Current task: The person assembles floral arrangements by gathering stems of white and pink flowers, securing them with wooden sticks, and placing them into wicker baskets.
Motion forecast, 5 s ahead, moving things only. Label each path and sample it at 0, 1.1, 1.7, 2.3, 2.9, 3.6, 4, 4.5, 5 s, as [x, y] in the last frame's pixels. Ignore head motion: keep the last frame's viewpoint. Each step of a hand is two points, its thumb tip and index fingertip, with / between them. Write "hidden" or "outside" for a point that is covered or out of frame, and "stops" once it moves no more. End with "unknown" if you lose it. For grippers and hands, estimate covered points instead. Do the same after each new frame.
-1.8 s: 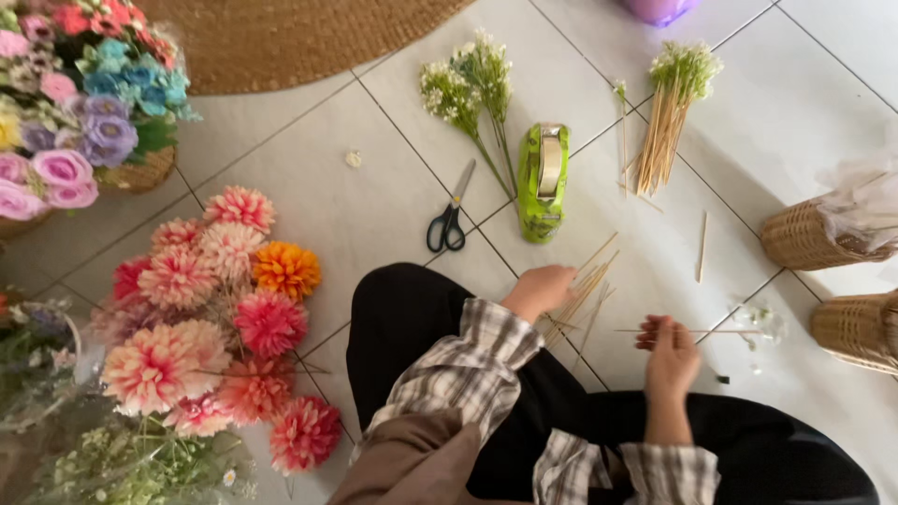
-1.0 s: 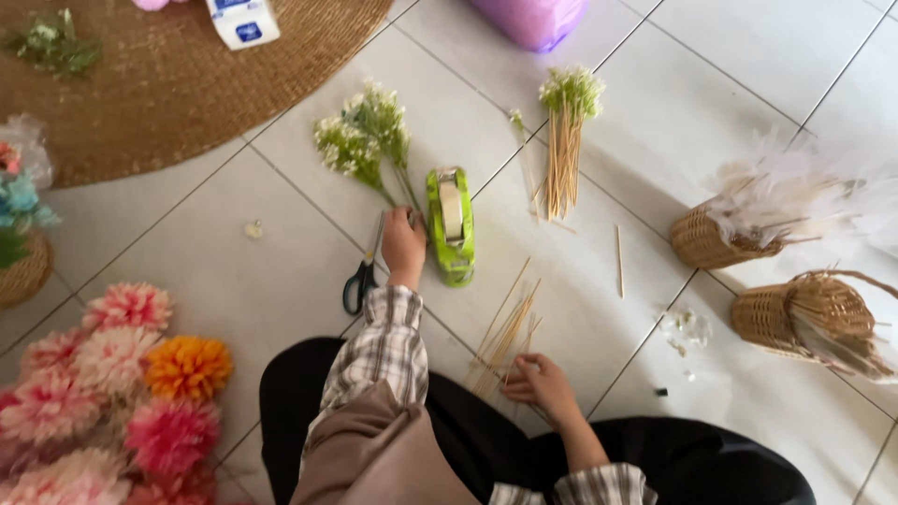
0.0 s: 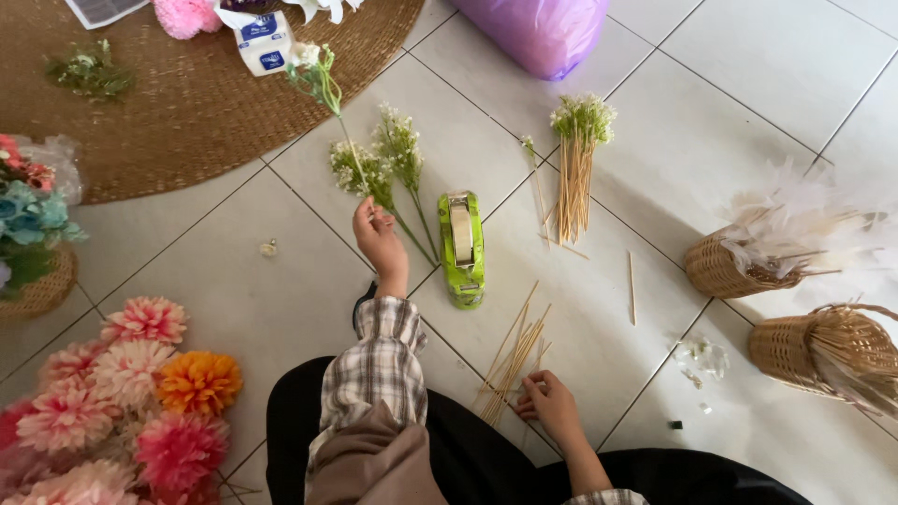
bunch of white flowers on wooden sticks: [578, 159] [578, 159] [578, 159] [578, 159] [576, 170] [658, 289] [597, 287] [544, 309] [546, 292]
white flower with thin green stem: [328, 101] [288, 195] stops
baby's breath sprig: [406, 161] [365, 117] [381, 228] [393, 237] [392, 234] [385, 249] stops
single wooden stick with white flower tip: [536, 177] [536, 177] [536, 177] [536, 177] [557, 231] [603, 353] [525, 322] [414, 270] [508, 291]
left hand: [372, 215]/[371, 200] [393, 190]/[378, 170] [428, 283]/[427, 287] [412, 276]/[404, 288] [401, 267]/[398, 274] [469, 278]/[514, 274] [479, 321]/[518, 303] [430, 293]/[442, 291] [504, 327]/[510, 327]
right hand: [525, 379]/[524, 385] [526, 380]/[527, 390] [560, 335]/[561, 335] [536, 200]/[597, 181] [574, 217]/[589, 210] [553, 288]/[557, 306] [535, 314]/[536, 343] [495, 346]/[500, 365] [494, 352]/[509, 358]

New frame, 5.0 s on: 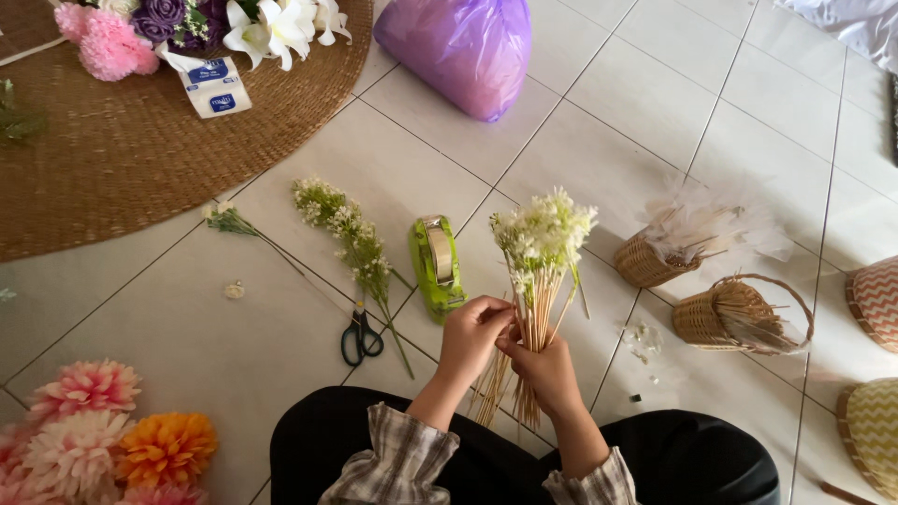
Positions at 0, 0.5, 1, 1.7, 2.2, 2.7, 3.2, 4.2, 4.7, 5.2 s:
bunch of white flowers on wooden sticks: [540, 278] [501, 278] [475, 297] [464, 310] [654, 302] [665, 297] [650, 282] [583, 256] [666, 438] [841, 428]
left hand: [511, 312]/[515, 312] [529, 313]/[478, 268] [508, 305]/[500, 291] [500, 306]/[488, 324] [461, 291]/[501, 277] [452, 294]/[503, 283] [441, 295]/[494, 283] [497, 284]/[495, 276] [588, 436]/[594, 419] [701, 354]/[687, 314]
right hand: [498, 341]/[513, 343] [495, 344]/[493, 322] [488, 362]/[486, 325] [487, 373]/[491, 378] [576, 303]/[578, 324] [578, 296]/[574, 324] [555, 274]/[550, 304] [536, 272]/[542, 291] [604, 398]/[590, 396] [791, 389]/[766, 413]

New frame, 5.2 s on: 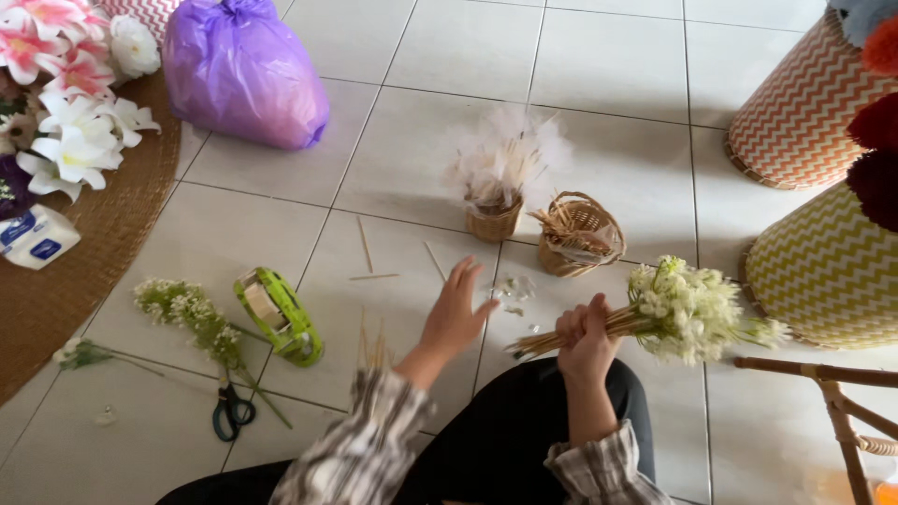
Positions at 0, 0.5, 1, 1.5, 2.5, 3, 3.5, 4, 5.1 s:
bunch of white flowers on wooden sticks: [652, 317] [629, 305] [617, 291] [655, 320] [579, 313] [580, 297] [557, 302] [539, 368] [543, 366]
wicker basket of pale tulle picks: [498, 185] [495, 203] [427, 324] [423, 339] [418, 334] [414, 336] [435, 336] [412, 360] [411, 355]
left hand: [499, 301]/[483, 265] [480, 244]/[482, 230] [420, 375]/[421, 362] [448, 392]/[447, 393] [456, 382]/[442, 339] [439, 383]/[439, 342] [462, 401]/[445, 357] [425, 440]/[440, 412] [408, 420]/[414, 409]
right hand: [601, 296]/[587, 329] [590, 286]/[577, 319] [581, 287]/[571, 322] [615, 300]/[594, 331] [550, 299]/[531, 333] [545, 290]/[532, 325] [516, 293]/[517, 333] [512, 345]/[522, 387] [514, 357]/[514, 391]

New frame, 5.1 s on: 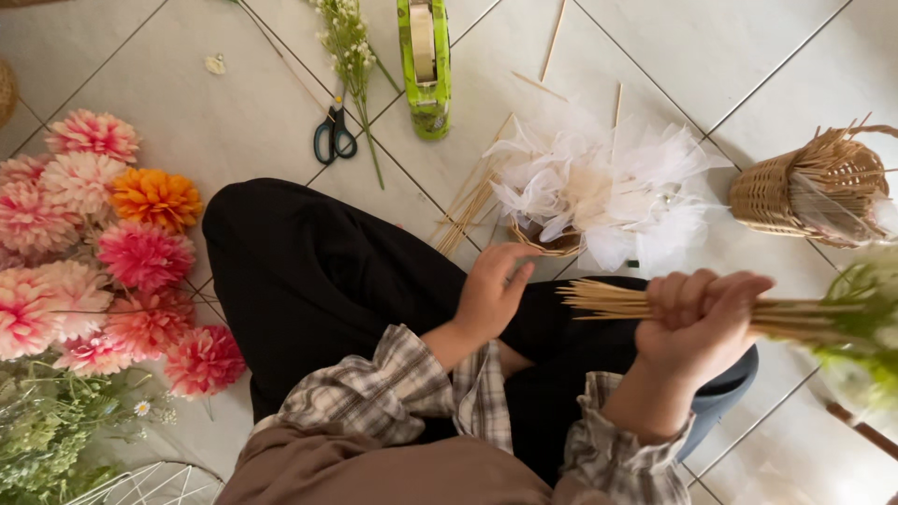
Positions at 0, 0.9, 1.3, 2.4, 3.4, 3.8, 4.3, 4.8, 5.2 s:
bunch of white flowers on wooden sticks: [800, 320] [758, 248] [771, 261] [762, 241] [749, 221] [761, 233] [758, 237] [751, 226] [722, 246]
wicker basket of pale tulle picks: [578, 199] [590, 198] [592, 193] [604, 180] [604, 173] [603, 175] [603, 174] [608, 172] [607, 164]
left hand: [533, 259]/[542, 252] [549, 255]/[572, 235] [561, 249]/[582, 206] [564, 245]/[584, 198] [564, 244]/[590, 186] [564, 242]/[554, 224] [566, 242]/[564, 197] [567, 241]/[578, 186] [574, 237]/[574, 188]
right hand: [770, 288]/[713, 316] [713, 225]/[675, 265] [742, 229]/[695, 265] [760, 209]/[702, 237] [728, 184]/[686, 213] [754, 193]/[744, 206] [762, 203]/[711, 241] [741, 186]/[738, 187] [700, 215]/[656, 231]

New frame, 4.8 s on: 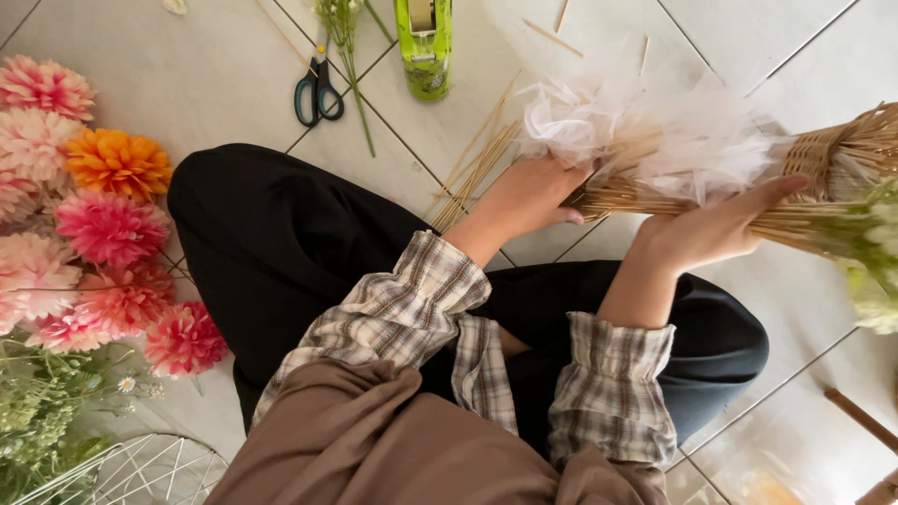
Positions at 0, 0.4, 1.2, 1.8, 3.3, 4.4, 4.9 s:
bunch of white flowers on wooden sticks: [800, 224] [765, 248] [753, 264] [745, 230] [751, 256] [756, 214] [734, 232]
left hand: [578, 223]/[595, 162] [587, 219]/[591, 164] [573, 191]/[606, 152] [592, 175]/[600, 170] [599, 186]/[606, 168] [594, 222]/[613, 180] [587, 222]/[614, 178]
right hand: [799, 180]/[786, 175] [743, 212]/[687, 225] [735, 226]/[679, 237] [710, 197]/[663, 215] [679, 220]/[667, 246] [704, 178]/[673, 196] [680, 188]/[652, 206]

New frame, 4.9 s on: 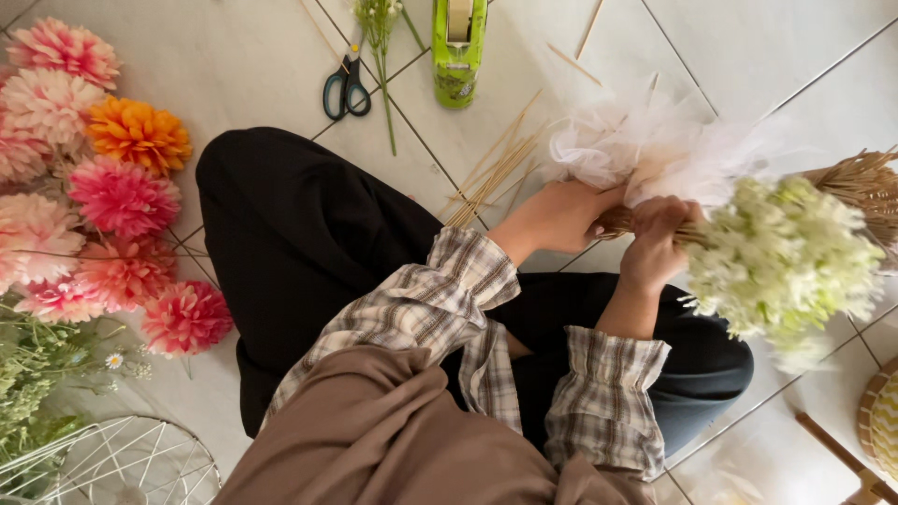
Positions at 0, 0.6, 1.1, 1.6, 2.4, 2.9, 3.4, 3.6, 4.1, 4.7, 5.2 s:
bunch of white flowers on wooden sticks: [737, 250] [775, 258] [752, 239] [765, 248] [724, 247] [728, 233] [733, 199] [721, 203] [698, 197] [710, 190] [696, 180]
wicker basket of pale tulle picks: [645, 161] [651, 170] [652, 166] [657, 168] [649, 161] [639, 158] [638, 156] [633, 151] [634, 152] [619, 144] [631, 148]
left hand: [600, 232]/[628, 193] [599, 227]/[633, 182] [606, 230]/[637, 196] [609, 234]/[640, 198] [610, 230]/[641, 197] [618, 230]/[638, 204] [636, 212]/[637, 198] [627, 210]/[623, 200] [646, 203]/[636, 203] [621, 214]/[614, 194] [598, 224]/[601, 183]
right hand: [690, 206]/[662, 221] [730, 217]/[693, 232] [706, 203]/[677, 218] [724, 206]/[682, 226] [670, 200]/[639, 219] [642, 187]/[635, 204] [623, 225]/[661, 201] [655, 232]/[708, 201] [643, 218]/[663, 203] [622, 219]/[645, 217] [616, 198]/[625, 223]

